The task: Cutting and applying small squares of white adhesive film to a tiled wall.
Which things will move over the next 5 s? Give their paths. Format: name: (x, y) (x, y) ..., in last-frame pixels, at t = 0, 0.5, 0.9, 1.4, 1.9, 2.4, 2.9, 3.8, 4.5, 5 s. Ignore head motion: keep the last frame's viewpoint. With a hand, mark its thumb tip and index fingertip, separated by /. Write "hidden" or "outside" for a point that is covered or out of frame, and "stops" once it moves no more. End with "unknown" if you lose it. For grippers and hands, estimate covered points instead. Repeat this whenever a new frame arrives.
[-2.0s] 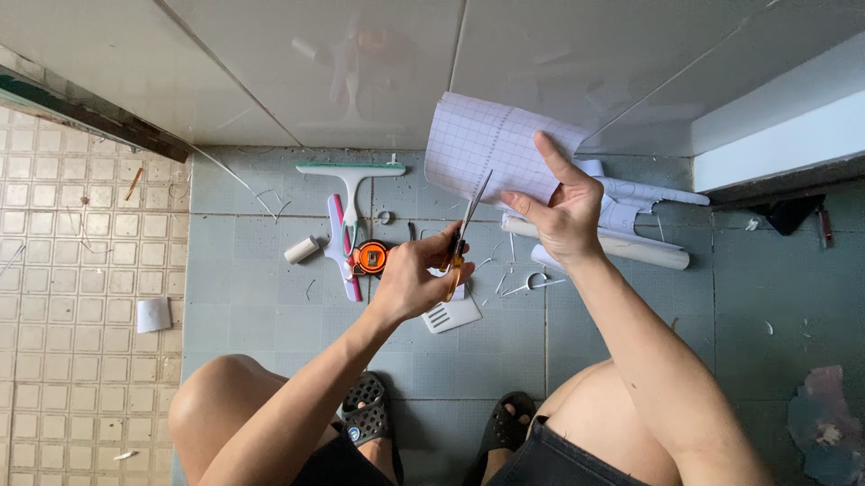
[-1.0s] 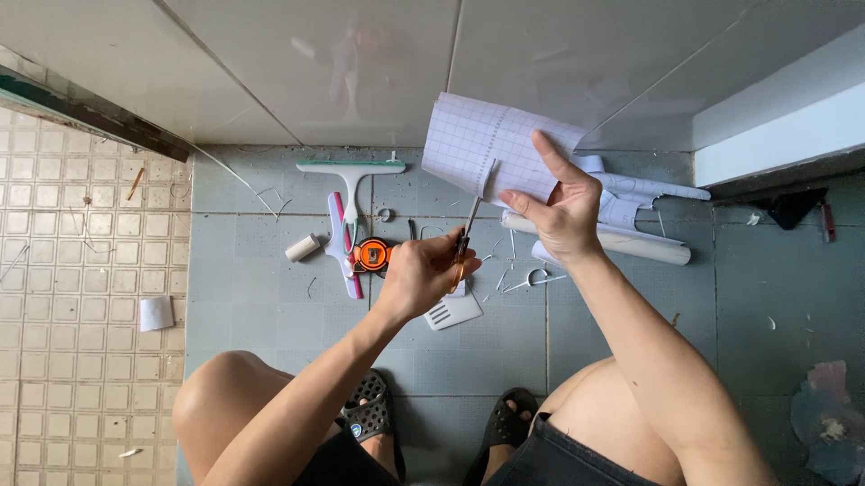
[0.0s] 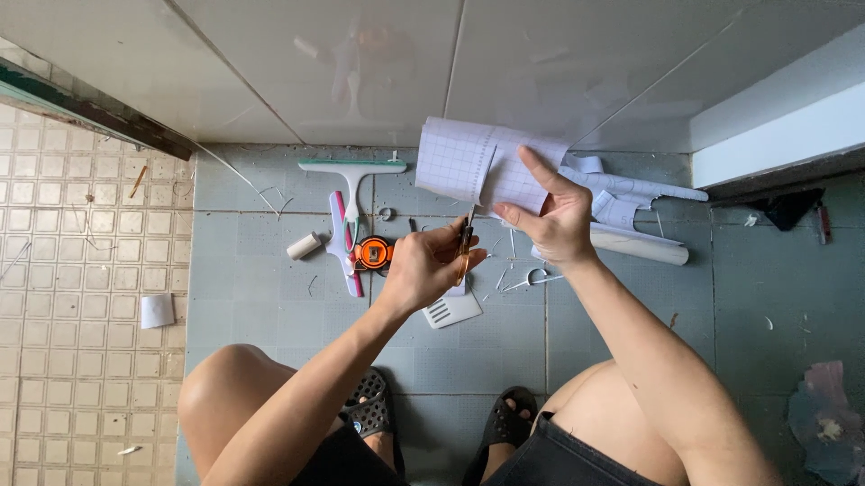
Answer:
orange and black scissors: (468, 231) (469, 226) (469, 224) (467, 224) (395, 185) hidden hidden hidden hidden hidden
marble-patterned adhesive film piece: (519, 173) (516, 175) (514, 179) (507, 191) (492, 214) (680, 344) hidden hidden hidden hidden
curled grid-backed film offcut: (450, 158) (446, 163) (444, 167) (436, 180) (435, 288) hidden hidden hidden hidden hidden
left hand: (482, 259)/(471, 223) (487, 253)/(471, 218) (487, 250)/(469, 216) (485, 240)/(464, 261) (454, 227)/(428, 175) unknown
right hand: (491, 212)/(522, 151) (482, 218)/(513, 159) (481, 225)/(509, 166) (478, 232)/(502, 176) (503, 235)/(503, 197) unknown

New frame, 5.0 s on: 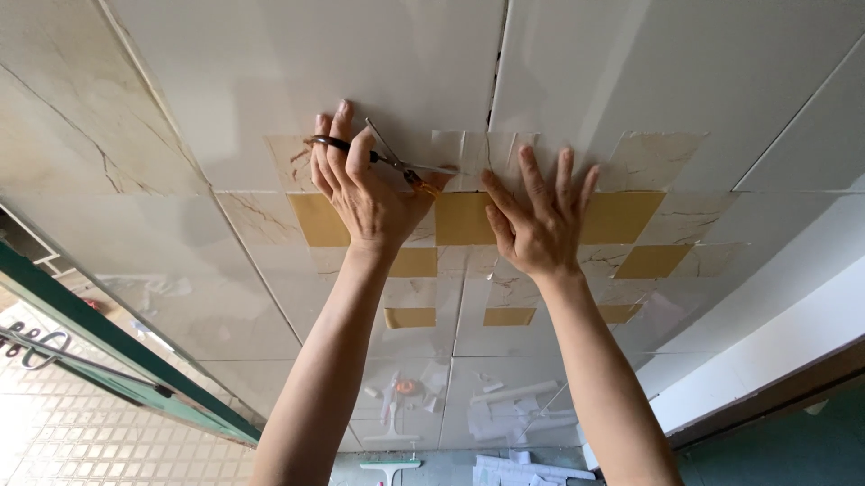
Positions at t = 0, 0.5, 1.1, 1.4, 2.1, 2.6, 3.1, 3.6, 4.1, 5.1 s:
orange and black scissors: (403, 167) (403, 164) (405, 165) (351, 225) (392, 356) (393, 397) (412, 436) (425, 449) (418, 449) (437, 466)
marble-patterned adhesive film piece: (487, 161) (483, 160) (482, 161) (478, 184) (460, 363) (442, 412) (458, 447) (450, 472) (447, 455) (463, 436)
left hand: (454, 149)/(375, 126) (457, 163)/(381, 125) (451, 172)/(389, 131) (404, 223)/(353, 198) (441, 375)/(415, 352) (424, 411)/(410, 402) (443, 448)/(430, 439) (444, 465)/(438, 449) (436, 461)/(427, 450) outside/(437, 464)
right hand: (481, 202)/(481, 169) (485, 172)/(541, 142) (485, 175)/(530, 142) (495, 177)/(486, 150) (461, 381)/(486, 387) (460, 432)/(458, 426) (465, 438)/(468, 440) (452, 477)/(453, 471) (442, 469)/(449, 457) (461, 441)/(463, 427)

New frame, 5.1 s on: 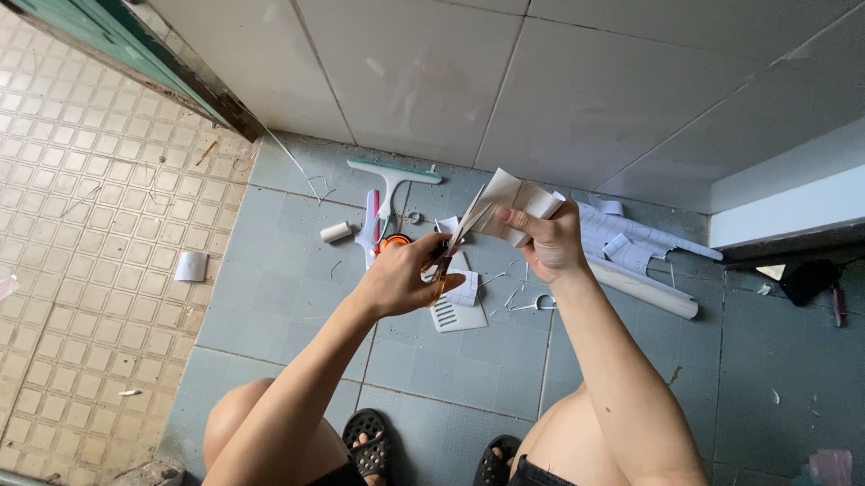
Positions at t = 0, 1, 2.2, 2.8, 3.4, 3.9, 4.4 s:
orange and black scissors: (451, 244) (451, 244) (451, 243) (425, 252) (426, 310) (422, 314) hidden
marble-patterned adhesive film piece: (511, 207) (519, 207) (507, 220) (509, 221) (530, 230) (498, 223) (469, 231)
left hand: (458, 280)/(452, 242) (457, 274)/(451, 243) (464, 273)/(454, 240) (442, 274)/(421, 260) (406, 328)/(410, 317) (464, 211)/(478, 207) (486, 263)/(493, 233)
right hand: (505, 214)/(517, 191) (508, 215)/(521, 192) (491, 225)/(505, 218) (497, 222)/(517, 217) (553, 204)/(551, 203) (505, 201)/(513, 218) (476, 244)/(498, 245)

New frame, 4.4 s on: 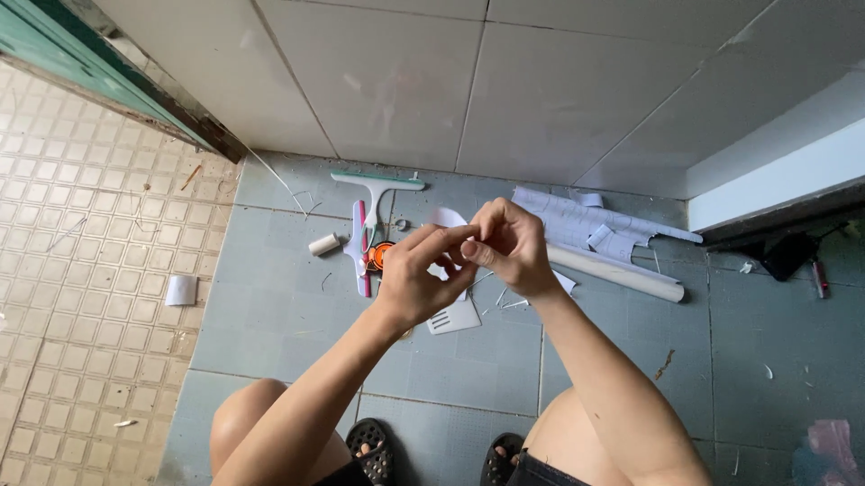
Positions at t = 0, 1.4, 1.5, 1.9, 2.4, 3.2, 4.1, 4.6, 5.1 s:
marble-patterned adhesive film piece: (457, 229) (463, 262) stops
left hand: (475, 259)/(479, 229) (479, 258)/(486, 249) (480, 257)/(487, 251) (479, 256)/(486, 250) (477, 258)/(485, 249) (477, 261)/(484, 253) (473, 259)/(484, 261) (468, 256)/(475, 267) (470, 251)/(472, 261)
right hand: (464, 242)/(486, 241) (495, 263)/(492, 263) (496, 264)/(493, 264) (497, 266)/(494, 266) (495, 268)/(494, 268) (496, 273)/(497, 270) (492, 269)/(493, 272) stops

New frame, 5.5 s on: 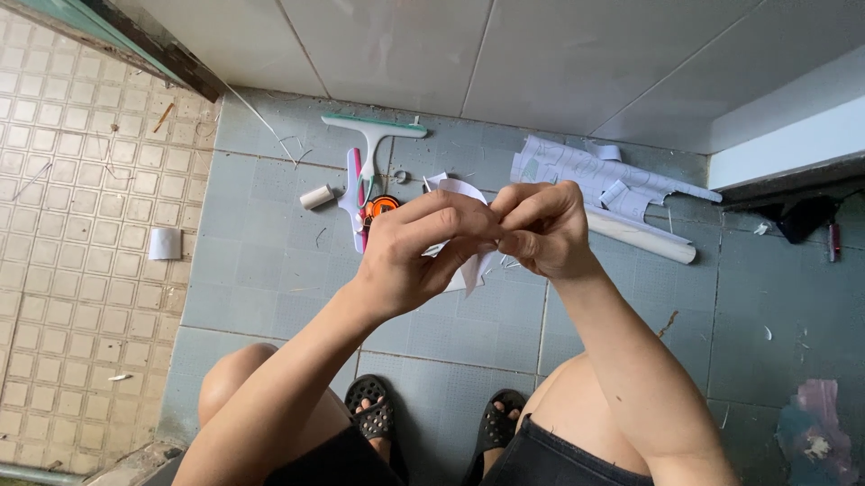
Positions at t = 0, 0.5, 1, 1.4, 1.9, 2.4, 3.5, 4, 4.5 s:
marble-patterned adhesive film piece: (472, 239) (473, 249) (473, 259) (476, 269) (478, 272) (483, 273) (485, 276) (486, 273) (482, 265)
left hand: (489, 233)/(496, 236) (486, 238)/(495, 239) (484, 232)/(489, 244) (489, 240)/(487, 246) (494, 244)/(497, 243) (495, 242)/(500, 243) (498, 247)/(503, 252) (499, 245)/(503, 250) (492, 226)/(493, 223)
right hand: (500, 244)/(505, 241) (503, 245)/(503, 243) (498, 246)/(501, 244) (501, 255)/(505, 249) (509, 256)/(519, 246) (512, 255)/(539, 227) (518, 261)/(543, 234) (523, 266)/(545, 228) (508, 223)/(521, 183)

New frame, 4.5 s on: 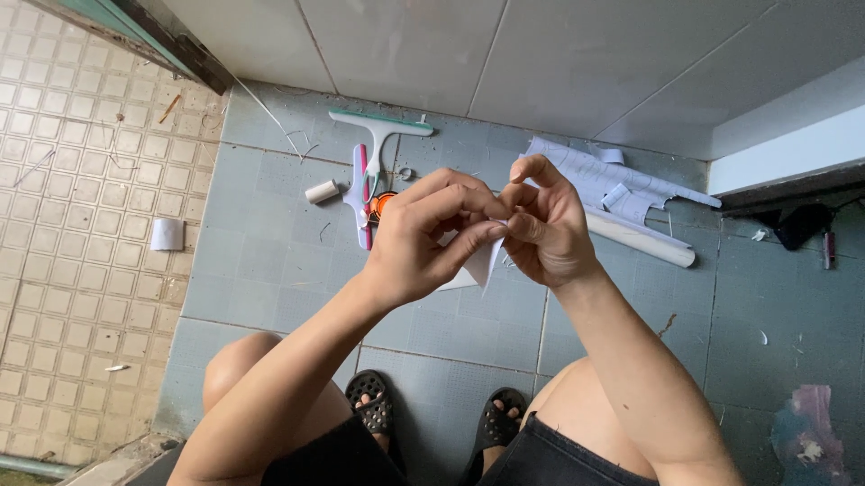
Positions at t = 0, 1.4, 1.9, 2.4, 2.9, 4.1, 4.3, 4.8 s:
marble-patterned adhesive film piece: (487, 259) (485, 277) (483, 276) (484, 278) (484, 279) (490, 233) (478, 219) (472, 237)
left hand: (499, 220)/(500, 217) (498, 249)/(491, 271) (493, 244)/(493, 267) (494, 250)/(486, 265) (497, 258)/(488, 262) (478, 216)/(484, 203) (434, 179)/(442, 164) (476, 210)/(479, 210)
right hand: (512, 219)/(525, 180) (509, 263)/(524, 242) (504, 262)/(522, 241) (504, 263)/(520, 229) (504, 266)/(522, 225) (497, 228)/(519, 216) (514, 224)/(526, 205) (494, 225)/(503, 206)

